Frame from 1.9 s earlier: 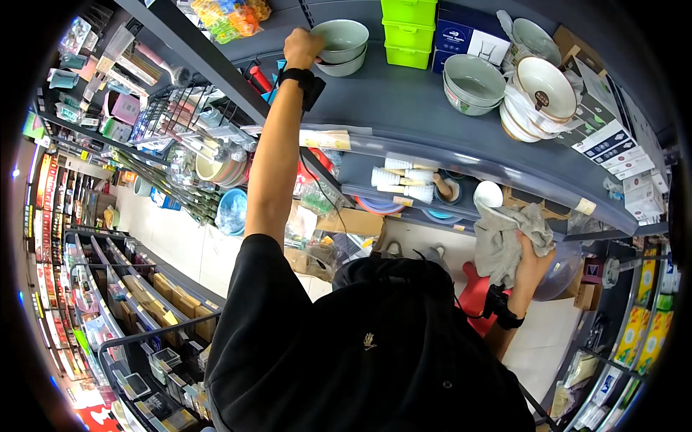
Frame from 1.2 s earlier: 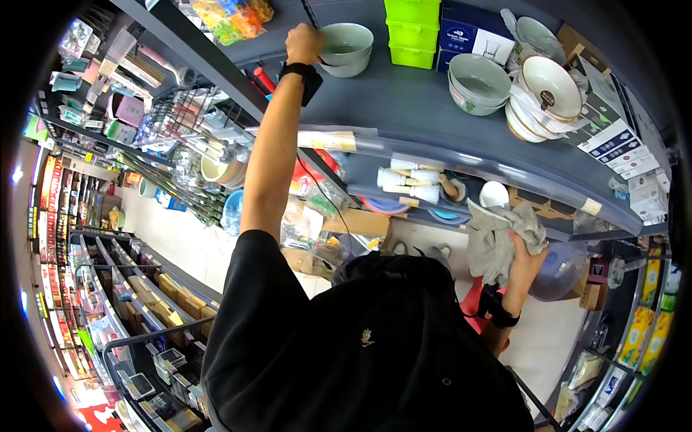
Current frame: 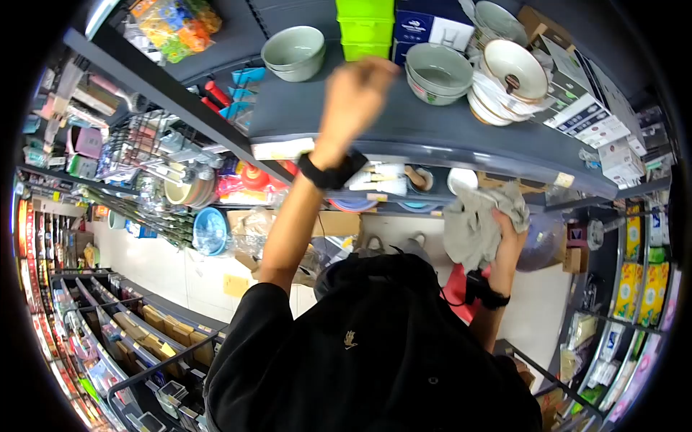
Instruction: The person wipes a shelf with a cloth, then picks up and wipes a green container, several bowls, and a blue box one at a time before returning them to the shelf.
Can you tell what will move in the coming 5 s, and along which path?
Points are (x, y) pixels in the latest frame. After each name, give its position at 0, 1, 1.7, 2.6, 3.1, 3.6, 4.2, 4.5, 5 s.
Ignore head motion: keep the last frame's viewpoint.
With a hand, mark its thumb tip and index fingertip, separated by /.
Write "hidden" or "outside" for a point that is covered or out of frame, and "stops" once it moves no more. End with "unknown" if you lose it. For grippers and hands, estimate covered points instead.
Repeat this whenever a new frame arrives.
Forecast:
grey cleaning cloth: (479, 224) (463, 196) (487, 206) (497, 208) (493, 215) (493, 201) (518, 162) (543, 158) (531, 151)
pale green ceramic bowl: (439, 69) (439, 69) (439, 69) (439, 69) (434, 68) (406, 77) (455, 130) (484, 131) (458, 121)
left hand: (390, 67)/(388, 67) (439, 151)/(446, 149) (481, 191)/(468, 162) (444, 65)/(425, 48) (407, 51)/(400, 46) (401, 46)/(398, 37) (423, 92)/(414, 72) (417, 117)/(466, 57) (427, 115)/(434, 87)
right hand: (497, 208)/(508, 192) (523, 213)/(510, 199) (498, 217)/(508, 198) (496, 214)/(507, 198) (495, 225)/(513, 206) (495, 212)/(511, 190) (505, 178)/(494, 152) (536, 180)/(511, 152) (520, 169)/(517, 129)

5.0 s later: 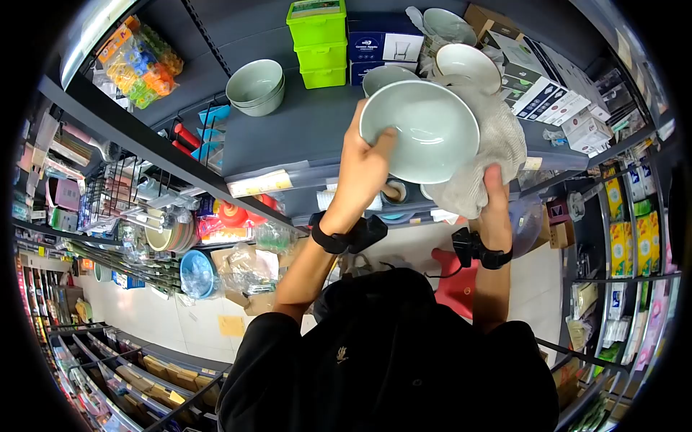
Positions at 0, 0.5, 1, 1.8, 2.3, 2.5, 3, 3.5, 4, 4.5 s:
grey cleaning cloth: (492, 146) (442, 186) (449, 216) (435, 221) (439, 173) (456, 162) (459, 170) (401, 185) (453, 202) (480, 191)
pale green ceramic bowl: (419, 131) (403, 199) (388, 217) (396, 171) (388, 174) (400, 175) (405, 177) (316, 106) (255, 69) (261, 75)
left hand: (390, 131)/(393, 104) (394, 175)/(410, 157) (394, 214)/(400, 196) (404, 158)/(377, 103) (404, 189)/(376, 121) (430, 216)/(440, 148) (423, 227)/(440, 181) (326, 128)/(322, 104) (271, 70)/(263, 58) (276, 77)/(267, 78)
right hand: (484, 164)/(476, 127) (432, 164)/(414, 155) (417, 251)/(442, 204) (457, 180)/(409, 155) (384, 233)/(450, 159) (451, 190)/(427, 142) (465, 177)/(425, 148) (390, 219)/(412, 165) (451, 224)/(468, 189) (479, 213)/(493, 182)

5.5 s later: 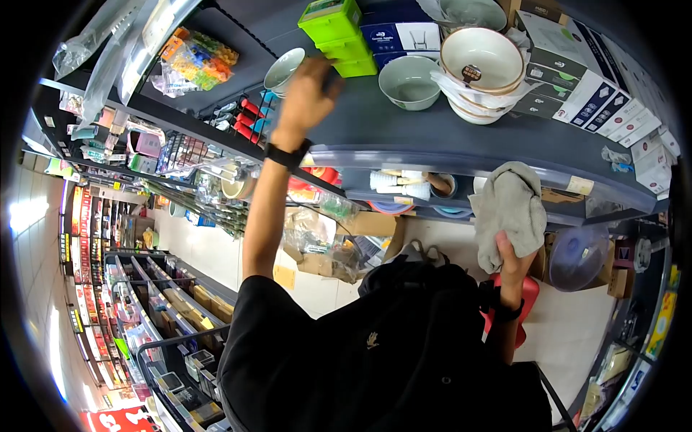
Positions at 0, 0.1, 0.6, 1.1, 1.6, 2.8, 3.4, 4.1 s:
grey cleaning cloth: (508, 211) (507, 213) (505, 199) (500, 180) (465, 164) (476, 199) (452, 176) (456, 178)
pale green ceramic bowl: (411, 83) (411, 83) (418, 80) (442, 138) (413, 137) (437, 166) (395, 154) (406, 165)
left hand: (342, 81)/(337, 58) (400, 116)/(400, 83) (437, 101)/(391, 60) (436, 179)/(422, 96) (388, 128)/(416, 108) (427, 214)/(463, 130) (398, 199)/(394, 192) (395, 173)/(409, 180)

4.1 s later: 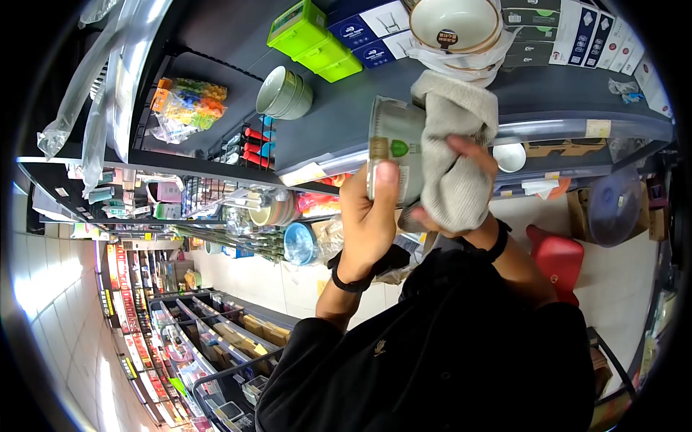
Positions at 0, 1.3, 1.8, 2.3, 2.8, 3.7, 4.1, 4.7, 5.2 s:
grey cleaning cloth: (454, 151) (518, 165) (384, 118) (438, 140) (381, 100) (382, 107) (349, 109) (352, 109) (356, 109)
pale green ceramic bowl: (398, 151) (461, 179) (410, 173) (241, 102) (265, 83) (273, 85) stops
left hand: (385, 163)/(406, 167) (454, 238)/(464, 221) (414, 204)/(430, 196) (254, 111)/(241, 112) (264, 84)/(258, 75) (283, 91)/(274, 81) (269, 135)/(260, 131) (306, 148)/(298, 140) (306, 151)/(299, 140)
right hand: (407, 205)/(457, 138) (507, 127)/(460, 123) (436, 124)/(398, 132) (462, 113)/(441, 105) (362, 102)/(363, 62) (367, 113)/(364, 79) (324, 131)/(325, 102) (336, 136)/(335, 105) (345, 134)/(342, 102)

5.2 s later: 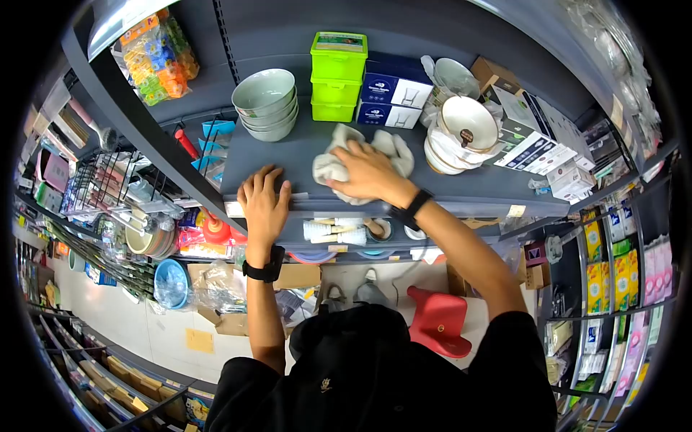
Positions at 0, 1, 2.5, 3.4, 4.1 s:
grey cleaning cloth: (357, 160) (386, 164) (385, 156) (314, 151) (335, 162)
blue and white glassware box: (397, 82) (405, 83) (307, 160) (305, 170) (316, 158)
left hand: (288, 183)/(281, 169) (418, 99)/(402, 50) (315, 169)/(301, 119) (320, 183)/(301, 129) (317, 179)/(288, 139)
right hand: (337, 180)/(341, 147) (357, 175)/(366, 143) (375, 143)/(377, 126) (294, 155)/(296, 122) (332, 171)/(322, 140)

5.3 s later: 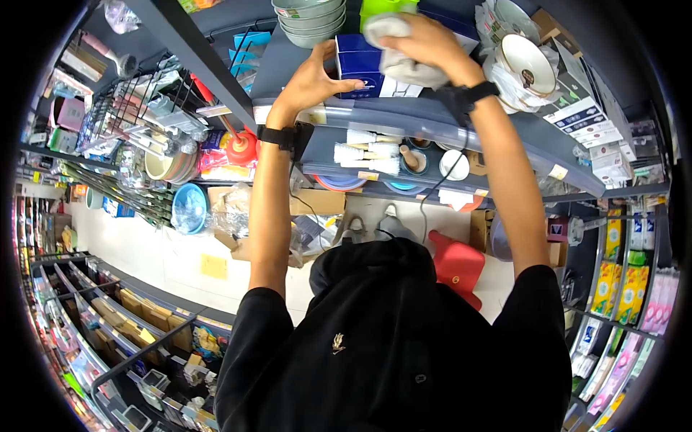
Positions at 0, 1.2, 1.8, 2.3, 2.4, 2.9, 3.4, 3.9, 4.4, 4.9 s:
grey cleaning cloth: (402, 54) (528, 148) (526, 126) (517, 129) (518, 140) (500, 146) (499, 146) (512, 131) (530, 102) (530, 106)
blue and white glassware box: (370, 69) (417, 68) (468, 69) (496, 106) (496, 98) (487, 103) (471, 91) (450, 98) (474, 120) (466, 115)
left hand: (360, 84)/(334, 38) (398, 95)/(446, 51) (449, 92)/(483, 35) (468, 134)/(518, 75) (461, 130)/(516, 92) (439, 114)/(533, 127) (460, 125)/(412, 58) (438, 91)/(405, 56) (492, 134)/(427, 58) (477, 126)/(422, 63)
right hand: (379, 39)/(387, 18) (533, 140)/(524, 122) (525, 124)/(530, 97) (534, 104)/(512, 85) (534, 113)/(513, 92) (502, 109)/(482, 90) (502, 119)/(474, 95) (500, 136)/(506, 99) (530, 91)/(532, 75) (525, 93)/(539, 76)

